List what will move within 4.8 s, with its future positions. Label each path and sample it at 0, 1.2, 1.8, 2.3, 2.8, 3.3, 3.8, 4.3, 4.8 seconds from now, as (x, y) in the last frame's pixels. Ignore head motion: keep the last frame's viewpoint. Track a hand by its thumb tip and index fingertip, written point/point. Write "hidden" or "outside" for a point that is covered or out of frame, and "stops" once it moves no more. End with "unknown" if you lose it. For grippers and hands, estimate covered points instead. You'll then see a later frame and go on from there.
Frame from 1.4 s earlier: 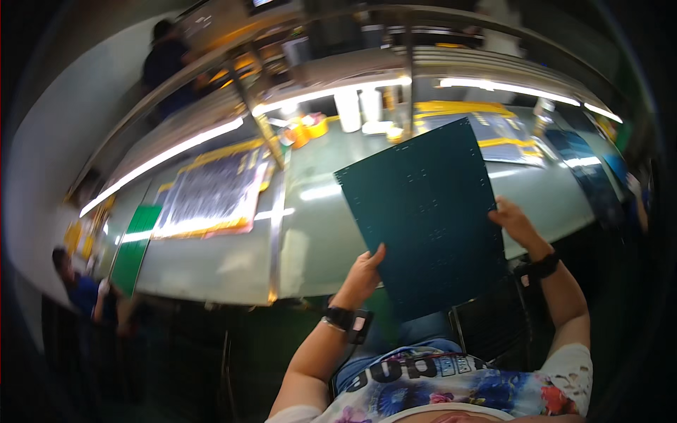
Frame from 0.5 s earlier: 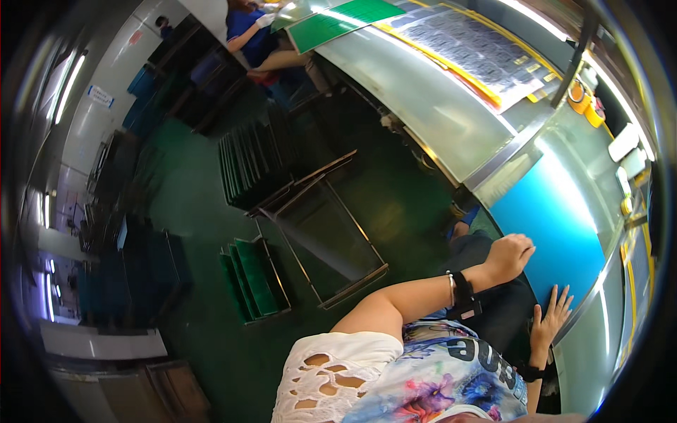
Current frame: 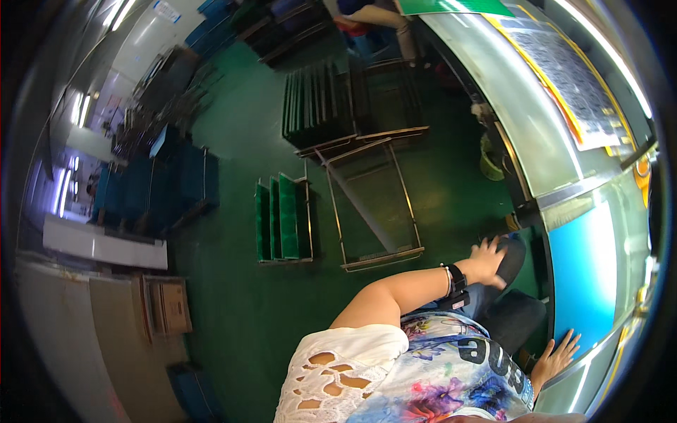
left hand: (500, 286)/(506, 248) (498, 291)/(490, 246) (498, 291)/(493, 244) (499, 291)/(495, 244) (498, 289)/(489, 244) (499, 288)/(493, 244) (494, 256)/(494, 250) (556, 198)/(559, 172) (554, 192)/(554, 163)

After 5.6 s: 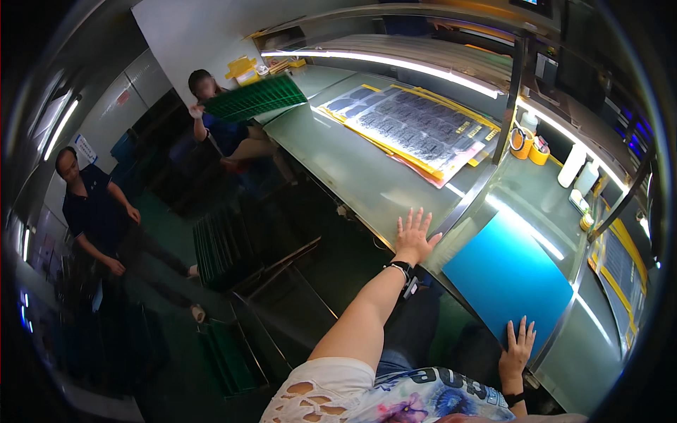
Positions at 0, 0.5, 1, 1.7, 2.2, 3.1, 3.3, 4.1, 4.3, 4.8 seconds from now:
right hand: (506, 346)/(512, 324) (528, 343)/(531, 321) (511, 345)/(528, 315) (523, 341)/(535, 321) unknown

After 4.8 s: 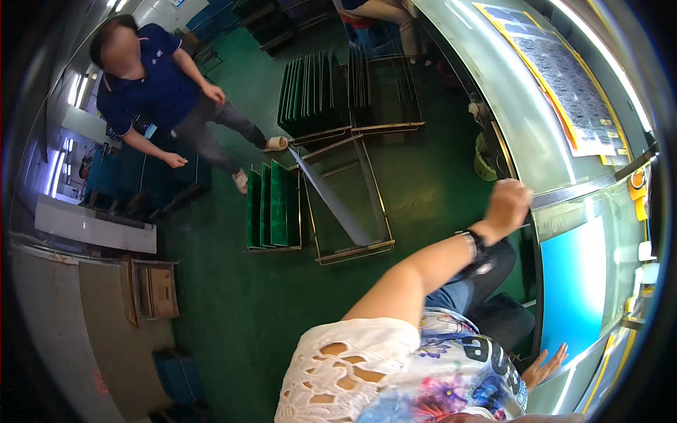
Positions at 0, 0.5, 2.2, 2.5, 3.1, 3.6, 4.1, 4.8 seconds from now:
metal slotted panel rack: (343, 201) (343, 201) (345, 193) (358, 194) (340, 201) stops
left hand: (526, 201)/(526, 193) (409, 255)/(406, 257) (394, 230)/(392, 232) (400, 227)/(397, 229) (384, 236)/(380, 236) (377, 248)/(371, 244) (376, 246)/(373, 249) (371, 251)/(369, 253)
right hand: (550, 351)/(566, 344) (544, 288)/(552, 269) (561, 282)/(566, 279) (554, 259)/(558, 269) (555, 268)/(559, 276) (555, 262)/(559, 271) (557, 265)/(560, 274) (551, 268)/(557, 276)

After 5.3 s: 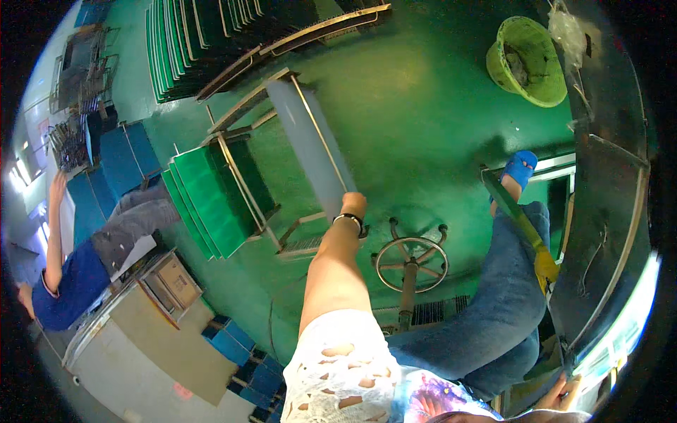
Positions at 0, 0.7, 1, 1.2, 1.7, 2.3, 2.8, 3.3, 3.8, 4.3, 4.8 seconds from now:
left hand: (355, 208)/(355, 208) (439, 210)/(433, 211) (501, 328)/(521, 279) (482, 322)/(523, 276) (489, 292)/(519, 269) (537, 336)/(534, 314) (558, 358)/(593, 343) (558, 357)/(592, 335) (563, 350)/(596, 327) (561, 350)/(592, 325) unknown
right hand: (565, 375)/(572, 374) (564, 349)/(574, 338) (567, 339)/(567, 347) (535, 390)/(534, 392) (525, 396)/(531, 392) (518, 401)/(528, 404) (506, 405)/(522, 405) (503, 405)/(518, 404) (510, 410)/(523, 409) unknown

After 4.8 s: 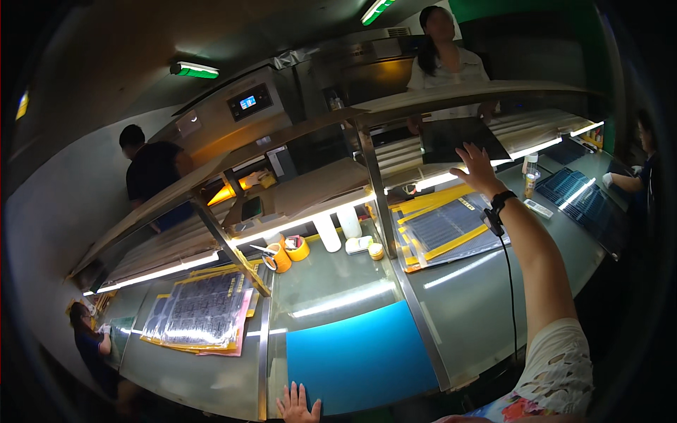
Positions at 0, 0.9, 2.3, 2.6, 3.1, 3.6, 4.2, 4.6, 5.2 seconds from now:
blue circuit board panel: (462, 141) (494, 318) (489, 308) stops
black-gridded transparent circuit film: (462, 140) (495, 319) (382, 343) (357, 364) (358, 361) (358, 362) (359, 363) (355, 362) (362, 365)
right hand: (453, 171)/(459, 148) (507, 369)/(493, 364) (482, 346)/(485, 329) (442, 381)/(443, 379) (446, 378)/(453, 378) (445, 378)/(451, 377) (449, 378)/(455, 377) (438, 364)/(435, 346) (411, 320)/(411, 298)

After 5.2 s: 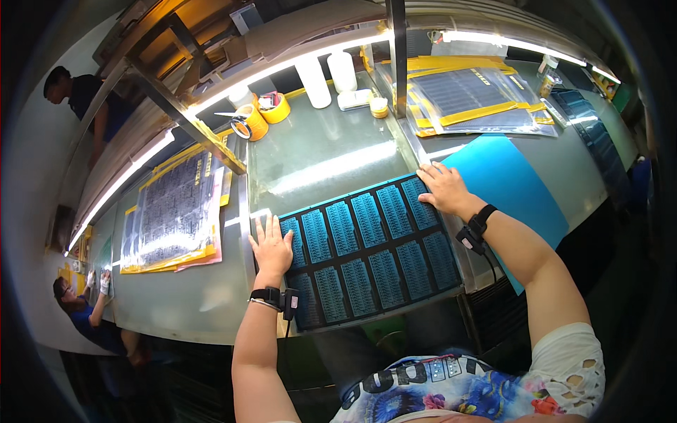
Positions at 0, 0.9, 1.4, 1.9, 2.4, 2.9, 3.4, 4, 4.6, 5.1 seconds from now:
blue circuit board panel: (365, 252) (365, 252) (372, 268) (462, 219) outside outside hidden hidden hidden hidden
blue circuit board panel: (508, 196) (508, 196) (508, 196) (508, 196) (508, 196) (508, 196) (498, 203) (502, 223) (583, 249) (563, 304)
black-gridded transparent circuit film: (365, 253) (371, 264) (373, 263) (457, 213) outside outside hidden hidden hidden hidden
left hand: (292, 234)/(275, 218) (296, 285)/(267, 272) (299, 321)/(304, 331) (302, 283)/(306, 283) (385, 286)/(361, 252) (382, 293)/(362, 259) (380, 295)/(356, 258) (369, 290)/(350, 253) (357, 286)/(340, 249) (354, 292)/(339, 253)
right hand: (421, 199)/(421, 172) (456, 309)/(466, 277) (457, 304)/(450, 298) (544, 293)/(540, 258) outside outside (519, 231)/(526, 207) (533, 252)/(523, 255) (561, 310)/(555, 305) (539, 320)/(537, 324)

